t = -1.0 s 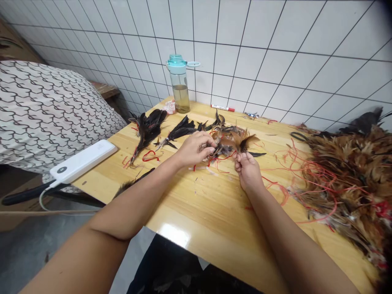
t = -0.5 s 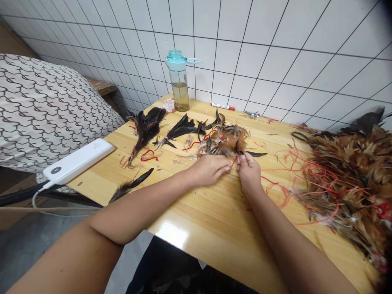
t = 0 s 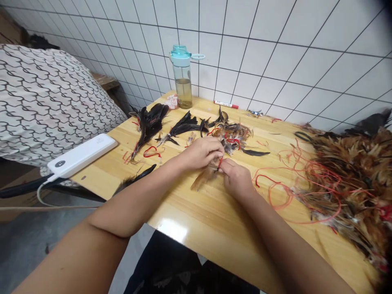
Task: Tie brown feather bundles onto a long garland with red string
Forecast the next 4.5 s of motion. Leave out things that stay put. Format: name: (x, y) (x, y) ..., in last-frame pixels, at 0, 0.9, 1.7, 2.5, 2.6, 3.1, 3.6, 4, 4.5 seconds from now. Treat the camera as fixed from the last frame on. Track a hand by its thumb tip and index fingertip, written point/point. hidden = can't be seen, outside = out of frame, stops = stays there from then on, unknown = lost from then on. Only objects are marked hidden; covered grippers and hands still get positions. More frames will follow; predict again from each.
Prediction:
small brown feather bundle: (207, 173) (208, 173) hidden (235, 147) (235, 147) (233, 144) (235, 144) stops
red string: (220, 163) (220, 163) hidden (233, 159) (232, 159) (232, 155) (238, 158) (238, 162) (236, 164)
left hand: (222, 152)/(222, 157) (223, 154)/(222, 158) (226, 160)/(224, 166) (229, 164)/(230, 167) (230, 166)/(228, 169) (228, 155)/(231, 156) (230, 160)/(232, 159) (228, 160)/(231, 161) (226, 163)/(230, 164)
right hand: (223, 170)/(216, 170) (222, 168)/(218, 172) (232, 168)/(225, 169) (230, 159)/(234, 162) (229, 160)/(232, 161) (228, 158)/(230, 161) (228, 158)/(230, 167) (235, 162)/(232, 173) (232, 167)/(229, 178)

